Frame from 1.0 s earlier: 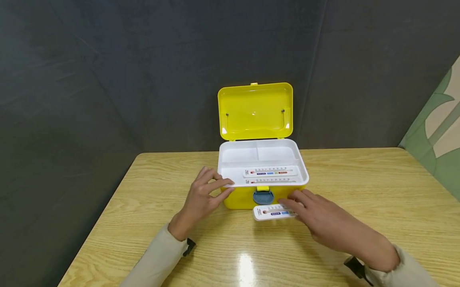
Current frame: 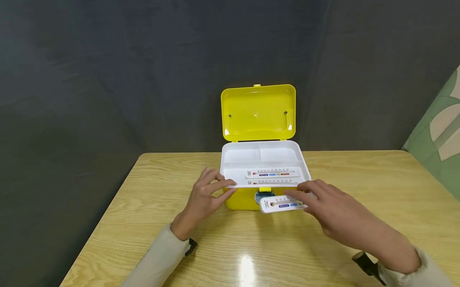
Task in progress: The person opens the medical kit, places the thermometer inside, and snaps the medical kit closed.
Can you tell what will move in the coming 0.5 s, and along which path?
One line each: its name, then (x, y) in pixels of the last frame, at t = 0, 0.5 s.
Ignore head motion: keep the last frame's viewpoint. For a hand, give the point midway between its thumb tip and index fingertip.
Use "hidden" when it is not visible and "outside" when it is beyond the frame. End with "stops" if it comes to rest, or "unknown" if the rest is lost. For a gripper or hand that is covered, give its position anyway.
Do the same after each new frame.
white thermometer: (287, 203) (287, 191)
right hand: (297, 201) (303, 192)

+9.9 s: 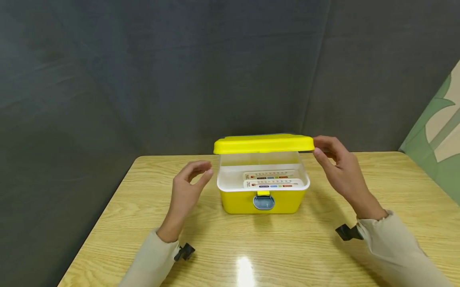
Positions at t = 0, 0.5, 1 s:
right hand: (319, 145) (317, 156) (317, 162)

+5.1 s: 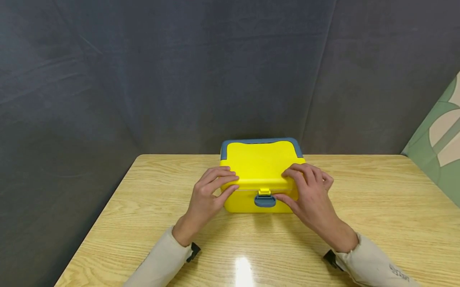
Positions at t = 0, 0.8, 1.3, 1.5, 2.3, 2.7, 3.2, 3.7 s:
right hand: (285, 186) (285, 188) (286, 189) (282, 192) (272, 200) stops

